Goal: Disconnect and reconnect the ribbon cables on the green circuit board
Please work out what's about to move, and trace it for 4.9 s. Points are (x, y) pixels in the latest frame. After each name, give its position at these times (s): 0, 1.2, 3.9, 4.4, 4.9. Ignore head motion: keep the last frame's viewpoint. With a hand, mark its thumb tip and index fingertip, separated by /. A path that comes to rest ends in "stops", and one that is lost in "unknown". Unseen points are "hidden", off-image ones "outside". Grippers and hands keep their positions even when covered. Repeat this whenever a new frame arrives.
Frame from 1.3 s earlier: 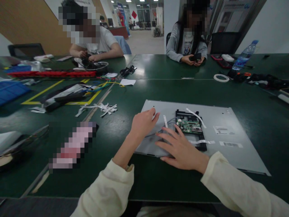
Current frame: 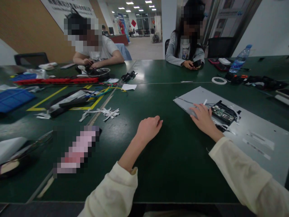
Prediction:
gray metal display panel: (237, 128) (249, 115) (270, 95) stops
green circuit board on black bracket: (224, 114) (249, 111) hidden hidden (257, 94)
white tape strip: (236, 113) (267, 117) hidden hidden hidden
gray cables with white tape: (205, 103) (233, 99) hidden hidden (240, 82)
right hand: (193, 115)/(190, 110) (216, 109)/(214, 104) unknown

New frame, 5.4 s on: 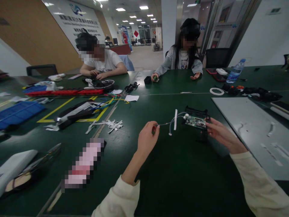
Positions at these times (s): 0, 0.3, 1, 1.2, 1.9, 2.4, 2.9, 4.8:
green circuit board on black bracket: (196, 122) (183, 133) (177, 141) stops
white tape strip: (242, 128) (242, 128) (242, 128) (242, 128) (245, 129) (242, 126) (178, 126) (152, 145)
gray cables with white tape: (175, 120) (162, 134) (157, 137) (157, 137) (157, 137) (158, 138) (162, 135) (159, 134)
left hand: (158, 127)/(159, 126) (158, 125)/(162, 127) (160, 133)/(160, 134) (159, 133)/(160, 134) (157, 131)/(158, 129) (157, 131)/(158, 128) (163, 134)/(165, 129) (164, 133)/(167, 132)
right hand: (206, 125)/(204, 120) (194, 134)/(191, 129) (195, 133)/(192, 129) (217, 121)/(213, 118) (252, 129)/(249, 122) (251, 123)/(248, 120) (187, 132)/(183, 126) unknown

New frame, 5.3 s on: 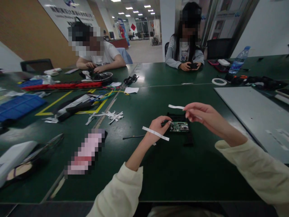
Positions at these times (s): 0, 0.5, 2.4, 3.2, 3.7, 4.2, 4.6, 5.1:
gray metal display panel: (256, 119) (256, 119) (258, 115) (254, 116) (243, 117) (236, 118) (229, 117) (215, 122)
green circuit board on black bracket: (180, 127) (180, 127) (180, 125) (179, 123) (178, 120) (174, 113) stops
white tape strip: (156, 133) (156, 134) (161, 138) (159, 136) (157, 134) (148, 129) stops
white tape strip: (177, 107) (160, 132) (167, 131) (166, 129) (165, 127) (162, 121) stops
left hand: (169, 123)/(172, 121) (171, 130)/(174, 126) (175, 133)/(178, 122) (175, 131)/(175, 118) (173, 129)/(173, 115) (170, 122)/(168, 109) stops
right hand: (190, 112)/(185, 111) (161, 132)/(157, 136) (235, 112)/(237, 110) (229, 113)/(230, 109) (217, 115)/(218, 109) (212, 118)/(211, 111) (206, 122)/(207, 113) (197, 134)/(195, 120)

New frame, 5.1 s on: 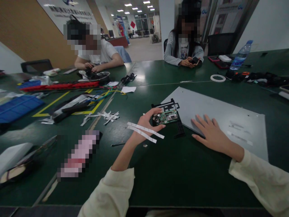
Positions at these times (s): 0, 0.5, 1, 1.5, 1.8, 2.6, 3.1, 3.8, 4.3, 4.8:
gray metal display panel: (212, 124) (201, 127) (189, 134) (186, 135) stops
green circuit board on black bracket: (167, 117) (169, 119) (172, 122) (177, 126) (179, 127) (178, 126) (178, 127) stops
white tape strip: (142, 134) (144, 135) (149, 137) (158, 139) (160, 140) (147, 134) (153, 139) (158, 140) (157, 140) (150, 135)
white tape strip: (146, 129) (148, 130) (153, 133) (160, 134) (162, 136) (149, 129) (155, 135) (160, 135) (159, 135) (154, 131)
left hand: (164, 125)/(162, 111) (165, 127)/(164, 113) (167, 130)/(168, 116) (173, 133)/(174, 120) (175, 135)/(176, 120) (164, 124)/(165, 117) (169, 131)/(173, 124) (173, 131)/(176, 124) (173, 132)/(177, 125) (167, 123)/(169, 117)
right hand: (194, 136)/(192, 121) (193, 157)/(183, 138) (195, 166)/(181, 155) (197, 169)/(183, 163) (196, 170)/(184, 164) (204, 125)/(201, 116) (202, 127)/(198, 117) stops

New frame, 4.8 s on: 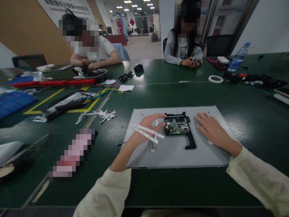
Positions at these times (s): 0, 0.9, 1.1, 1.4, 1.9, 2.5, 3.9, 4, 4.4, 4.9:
white tape strip: (146, 135) (146, 130) (146, 130) (144, 130) (141, 129) (138, 127) (140, 128) stops
white tape strip: (150, 131) (147, 126) (147, 126) (144, 125) (141, 124) (139, 123) (140, 124) (142, 125) stops
gray cables with white tape: (157, 125) (156, 133) (157, 134) (156, 134) (156, 134) (158, 132) (158, 130) stops
left hand: (164, 123)/(166, 117) (155, 123)/(158, 118) (154, 122)/(158, 118) (154, 122)/(157, 117) (153, 119)/(154, 116) (154, 119)/(154, 117) stops
right hand: (199, 128)/(195, 118) (190, 144)/(180, 134) (190, 144)/(180, 134) (190, 144)/(180, 134) (190, 144)/(180, 134) (190, 144)/(180, 133) (166, 144)/(161, 144) (166, 144)/(161, 144) (164, 141)/(161, 141) (163, 141)/(161, 142)

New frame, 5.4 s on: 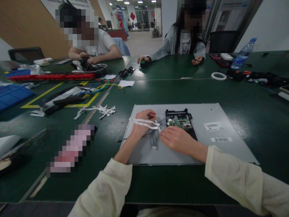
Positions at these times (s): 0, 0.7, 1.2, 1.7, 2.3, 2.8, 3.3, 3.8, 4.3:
white tape strip: (144, 124) (137, 122) (145, 129) (147, 129) (149, 131) (146, 128) (164, 124) (166, 123) (166, 123)
white tape strip: (145, 121) (141, 118) (148, 125) (149, 125) (152, 127) (186, 106) (186, 111) (187, 113) (185, 114)
gray cables with white tape: (159, 128) (159, 129) (160, 130) (161, 133) stops
left hand: (155, 118)/(156, 116) (158, 114)/(158, 110) (157, 127)/(162, 114) (160, 122)/(163, 114) (161, 119)/(164, 113) (156, 112)/(159, 111) (178, 110)/(180, 109) (179, 111)/(182, 112) (180, 112)/(182, 112)
right hand: (164, 138)/(163, 140) (162, 147)/(163, 146) (162, 148)/(162, 146) (164, 139)/(163, 139) (165, 129)/(164, 127) (198, 111)/(196, 108) (196, 117)/(192, 115) (196, 118)/(193, 117) (195, 119)/(192, 115)

